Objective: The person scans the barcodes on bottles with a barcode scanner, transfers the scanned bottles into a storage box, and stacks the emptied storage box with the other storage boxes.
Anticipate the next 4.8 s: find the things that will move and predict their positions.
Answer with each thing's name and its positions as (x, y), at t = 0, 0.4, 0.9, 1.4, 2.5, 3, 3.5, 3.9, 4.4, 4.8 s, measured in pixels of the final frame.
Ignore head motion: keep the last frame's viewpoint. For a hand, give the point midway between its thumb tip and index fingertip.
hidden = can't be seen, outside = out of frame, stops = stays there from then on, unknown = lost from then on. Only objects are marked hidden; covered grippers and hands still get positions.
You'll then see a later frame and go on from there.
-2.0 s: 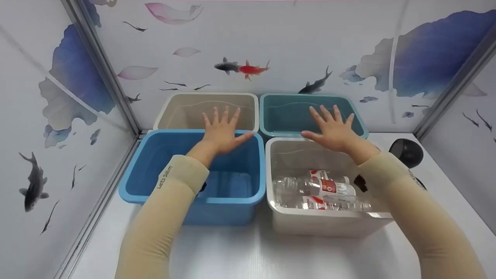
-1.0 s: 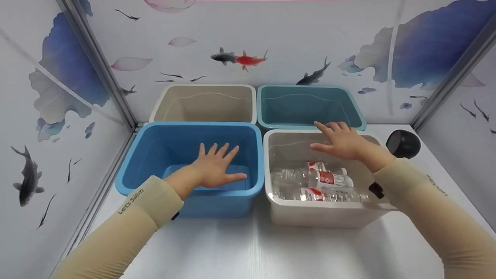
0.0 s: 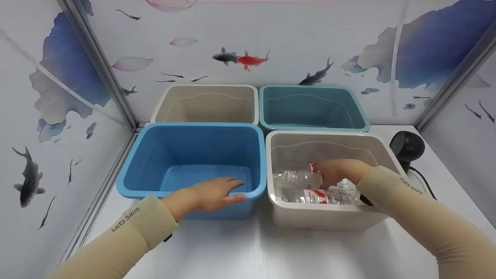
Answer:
clear bottle with white and orange label: (319, 179) (319, 177) (324, 168) (328, 159) (330, 162) (330, 161) (330, 165) (329, 160) stops
right hand: (318, 185) (318, 183) (321, 170) (324, 156) (328, 161) (328, 155) (329, 163) (329, 157) stops

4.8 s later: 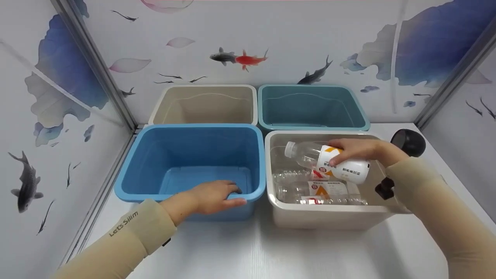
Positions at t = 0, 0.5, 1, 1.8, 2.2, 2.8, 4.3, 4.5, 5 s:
clear bottle with white and orange label: (328, 160) (330, 156) (330, 151) (344, 141) (367, 126) (387, 114) (395, 131) (398, 132) (392, 128)
right hand: (329, 159) (331, 153) (331, 146) (348, 136) (370, 122) (388, 113) (395, 134) (396, 136) (390, 130)

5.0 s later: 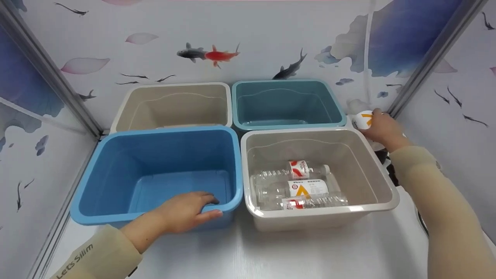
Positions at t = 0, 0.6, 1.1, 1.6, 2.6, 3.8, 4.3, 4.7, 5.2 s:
clear bottle with white and orange label: (367, 121) (361, 118) (359, 124) (359, 121) (370, 98) (336, 78) (306, 82) (295, 87) (283, 106)
right hand: (365, 124) (357, 119) (352, 126) (357, 121) (376, 101) (346, 84) (320, 88) (307, 92) (294, 107)

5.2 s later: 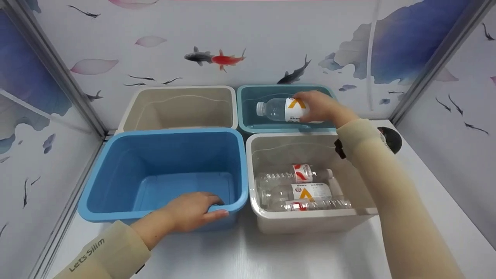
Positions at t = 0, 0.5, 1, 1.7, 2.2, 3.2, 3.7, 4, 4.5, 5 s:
clear bottle with white and orange label: (288, 110) (282, 121) (282, 124) (284, 128) hidden hidden hidden hidden hidden hidden
right hand: (298, 111) (292, 120) (295, 124) (298, 121) (294, 138) (299, 194) (298, 194) (297, 193) (296, 177) (297, 178)

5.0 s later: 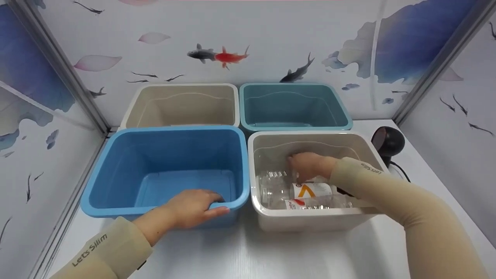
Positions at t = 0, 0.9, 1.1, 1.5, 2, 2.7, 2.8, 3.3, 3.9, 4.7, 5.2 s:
ribbed clear bottle with red and white label: (297, 174) (302, 171) (301, 170) (300, 169) (306, 167) (313, 163) (314, 159) (316, 150) (316, 152) (322, 148) (329, 132)
right hand: (299, 177) (300, 169) (300, 170) (310, 171) (316, 167) (325, 159) (326, 156) (327, 147) (329, 149) (332, 143) (343, 130)

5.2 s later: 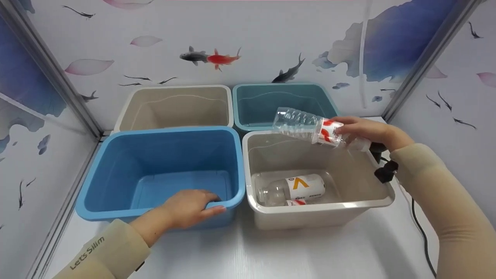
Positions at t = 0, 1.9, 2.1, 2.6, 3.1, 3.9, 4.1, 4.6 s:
ribbed clear bottle with red and white label: (321, 130) (361, 116) (362, 122) (362, 125) (362, 128) (369, 112) (369, 106) (367, 91)
right hand: (335, 128) (367, 118) (365, 121) (364, 127) (362, 128) (375, 113) (377, 108) (377, 93)

